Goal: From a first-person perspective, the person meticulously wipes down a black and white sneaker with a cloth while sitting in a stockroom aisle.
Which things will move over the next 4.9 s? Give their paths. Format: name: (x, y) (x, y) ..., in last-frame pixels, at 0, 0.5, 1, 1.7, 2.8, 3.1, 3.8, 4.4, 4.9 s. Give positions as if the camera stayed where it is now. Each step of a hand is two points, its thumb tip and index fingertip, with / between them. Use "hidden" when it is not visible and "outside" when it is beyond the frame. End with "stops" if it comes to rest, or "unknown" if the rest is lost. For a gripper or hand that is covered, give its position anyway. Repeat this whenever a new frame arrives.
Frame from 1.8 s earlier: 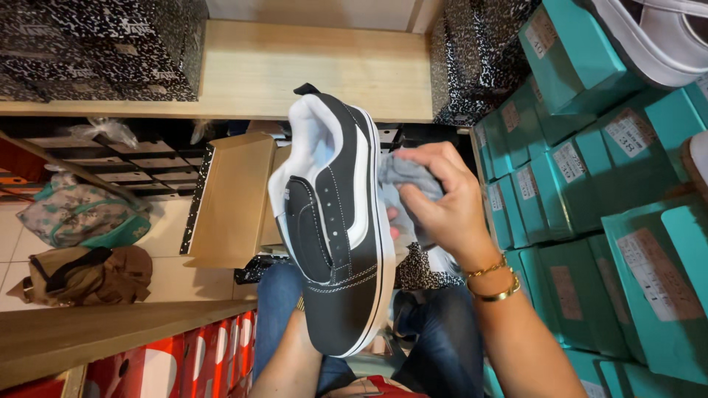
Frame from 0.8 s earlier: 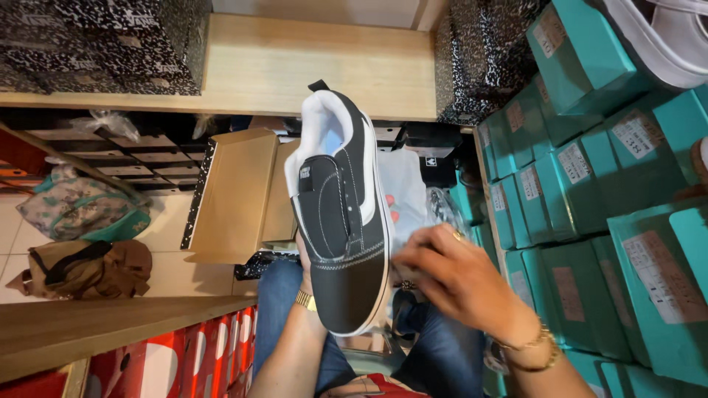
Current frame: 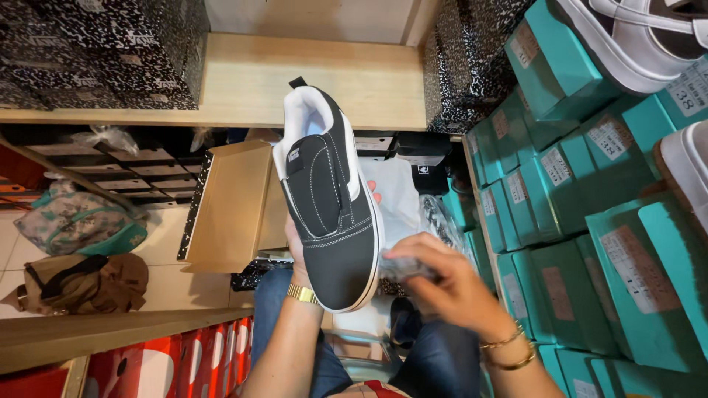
black and white sneaker: (329, 196) (334, 194) (322, 184) (313, 192) (357, 210) (339, 211) (345, 212) stops
gray cloth: (406, 270) (403, 249) (400, 277) (398, 229) (410, 197) (421, 253) (398, 210) (413, 171) (397, 209)
left hand: (296, 202)/(353, 184) (301, 200)/(354, 179) (290, 192)/(343, 170) (322, 200)/(353, 187) (351, 211)/(369, 205) (345, 209)/(367, 204) (308, 230)/(333, 223) (297, 234)/(330, 226) (289, 241)/(328, 231)
right hand: (402, 285)/(387, 265) (401, 262)/(391, 242) (403, 279)/(392, 256) (387, 230)/(387, 217) (398, 186)/(402, 173) (402, 252)/(396, 240) (390, 214)/(384, 198) (414, 171)/(411, 153) (396, 213)/(387, 201)

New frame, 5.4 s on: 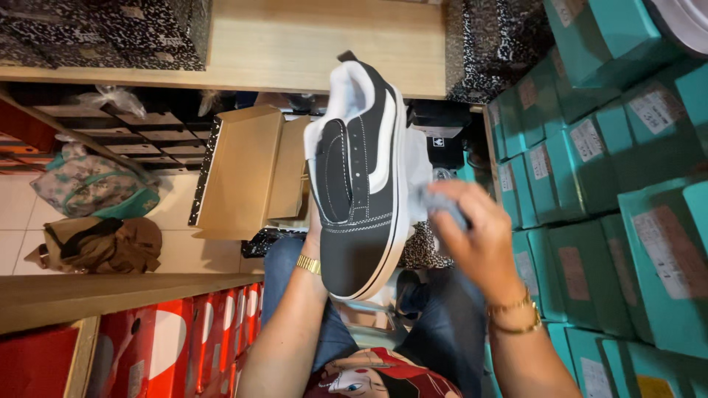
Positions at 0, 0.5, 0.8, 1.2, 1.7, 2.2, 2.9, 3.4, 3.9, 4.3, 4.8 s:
black and white sneaker: (358, 179) (350, 177) (352, 168) (339, 157) (360, 162) (367, 169) (339, 155) (336, 158) (337, 157) (337, 151) (344, 148)
gray cloth: (437, 208) (453, 205) (426, 211) (426, 254) (426, 184) (425, 181) (419, 260) (418, 259) (433, 246) (426, 272) (441, 226)
left hand: (310, 191)/(361, 177) (313, 175)/(377, 159) (313, 172)/(381, 154) (301, 160)/(367, 144) (333, 157)/(366, 150) (339, 161)/(365, 155) (322, 154)/(367, 138) (313, 165)/(372, 145) (316, 157)/(364, 144) (315, 154)/(341, 142) (310, 156)/(335, 135)
right hand: (434, 214)/(432, 207) (466, 181)/(463, 155) (416, 209)/(414, 189) (414, 261)/(405, 242) (418, 191)/(411, 175) (422, 184)/(414, 170) (409, 269)/(405, 251) (414, 259)/(411, 241) (437, 228)/(435, 211) (418, 275)/(412, 249) (446, 213)/(456, 184)

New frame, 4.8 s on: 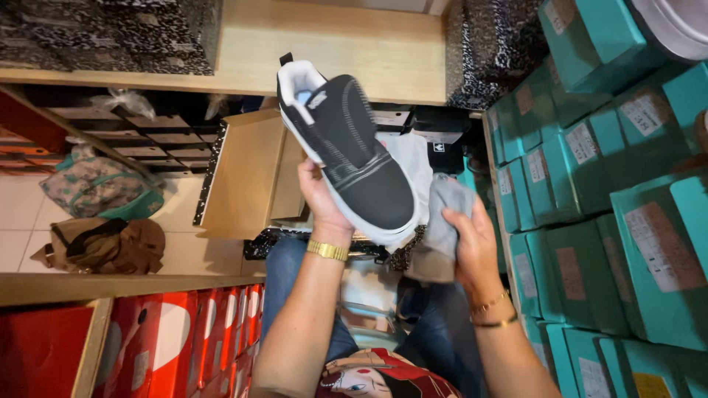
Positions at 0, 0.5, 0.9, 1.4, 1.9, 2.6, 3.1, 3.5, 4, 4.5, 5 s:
black and white sneaker: (348, 150) (336, 159) (353, 168) (349, 160) (341, 157) (317, 137) (312, 135) (300, 137) (294, 143) (295, 152) (307, 156)
gray cloth: (442, 227) (424, 235) (415, 188) (419, 238) (435, 225) (371, 211) (381, 216) (377, 219) (407, 224) (415, 221) (434, 215)
left hand: (316, 157)/(340, 137) (300, 163)/(353, 141) (323, 165)/(366, 148) (321, 167)/(358, 148) (317, 173)/(329, 151) (347, 177)/(305, 159) (337, 176)/(301, 153) (315, 173)/(292, 150) (302, 173)/(298, 150) (289, 175)/(297, 151) (282, 175)/(292, 147)
right hand: (447, 214)/(457, 187) (414, 240)/(410, 217) (414, 205)/(405, 179) (412, 254)/(406, 230) (431, 235)/(431, 211) (371, 225)/(366, 198) (381, 232)/(379, 204) (376, 233)/(373, 207) (411, 237)/(405, 214) (408, 233)/(409, 209) (435, 227)/(427, 208)

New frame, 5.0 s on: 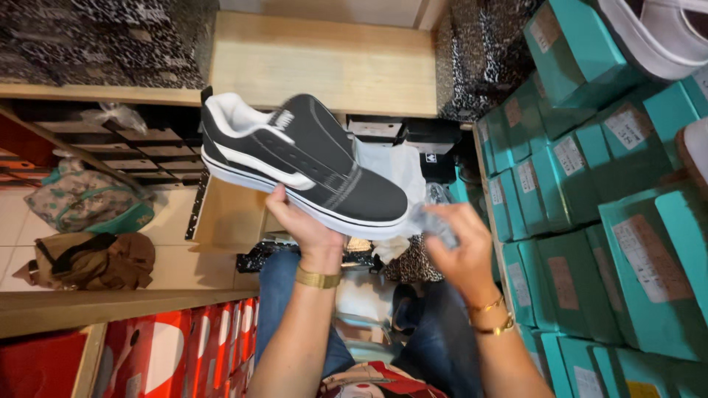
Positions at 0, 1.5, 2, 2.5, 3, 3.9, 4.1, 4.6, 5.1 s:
black and white sneaker: (304, 168) (354, 202) (362, 228) (359, 218) (356, 216) (341, 195) (340, 193) (343, 185) (338, 189)
gray cloth: (430, 224) (414, 184) (437, 161) (417, 212) (430, 208) (447, 231) (428, 226) (416, 228) (429, 211)
left hand: (280, 187)/(289, 159) (316, 197)/(369, 185) (311, 215)/(350, 205) (303, 218)/(341, 208) (302, 224)/(340, 213) (331, 194)/(374, 182) (330, 190)/(374, 179) (322, 177)/(363, 162) (320, 182)/(348, 170)
right hand: (432, 237)/(424, 218) (416, 199)/(408, 175) (435, 170)/(432, 150) (416, 227)/(404, 205) (422, 218)/(419, 199) (461, 206)/(434, 205) (431, 214)/(435, 189) (414, 226)/(407, 208) (423, 201)/(427, 181)

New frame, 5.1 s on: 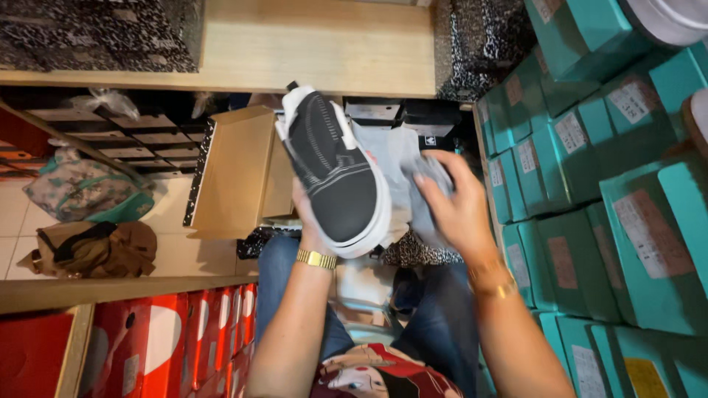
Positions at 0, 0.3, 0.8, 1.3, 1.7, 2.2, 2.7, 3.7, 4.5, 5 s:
black and white sneaker: (334, 171) (346, 168) (336, 159) (334, 158) (339, 162) (326, 166) (338, 163) (345, 162) (345, 151) (333, 148)
gray cloth: (428, 193) (412, 195) (425, 217) (446, 231) (422, 219) (408, 236) (413, 196) (416, 221) (424, 224) (435, 226)
left hand: (316, 165)/(344, 152) (315, 174)/(329, 166) (304, 174)/(315, 157) (313, 155)/(341, 144) (320, 158)/(333, 167) (312, 163)/(343, 146) (310, 165)/(346, 148) (319, 167)/(346, 158) (316, 157)/(329, 158) (303, 168)/(316, 152)
right hand: (422, 183)/(426, 162) (411, 200)/(405, 186) (425, 216)/(425, 196) (460, 196)/(455, 178) (416, 210)/(433, 203) (401, 220)/(408, 221) (398, 200)/(394, 184) (406, 229)/(405, 219) (411, 227)/(409, 222) (427, 220)/(427, 226)

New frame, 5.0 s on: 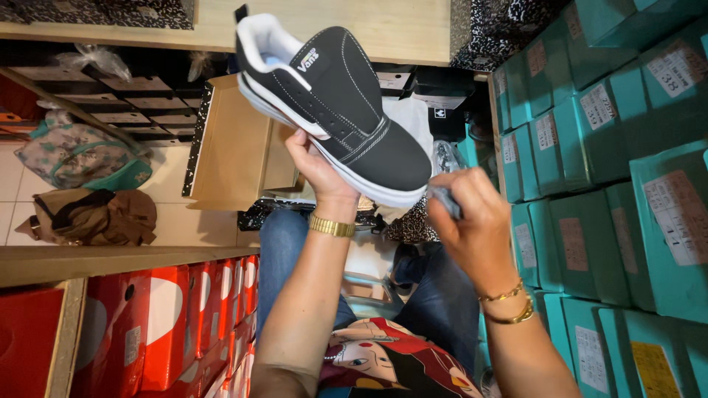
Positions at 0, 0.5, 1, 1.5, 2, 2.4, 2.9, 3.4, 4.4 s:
black and white sneaker: (334, 116) (333, 111) (327, 111) (333, 121) (335, 124) (348, 129) (349, 126) (330, 114) (305, 93)
gray cloth: (444, 202) (454, 208) (443, 203) (435, 214) (437, 218) (438, 212) (442, 198) (433, 221) (433, 204)
left hand: (302, 138)/(316, 120) (303, 133)/(314, 110) (299, 133)/(308, 110) (301, 138)/(316, 118) (298, 140)/(320, 124) (313, 141)/(328, 136) (318, 136)/(332, 133) (301, 132)/(315, 114) (307, 136)/(313, 130)
right hand: (435, 196)/(435, 203) (444, 195)/(449, 184) (427, 190)/(434, 183) (417, 202)/(428, 191) (436, 188)/(440, 185) (428, 187)/(435, 184) (422, 179)/(425, 168) (431, 198)/(431, 190) (418, 195)/(414, 193)

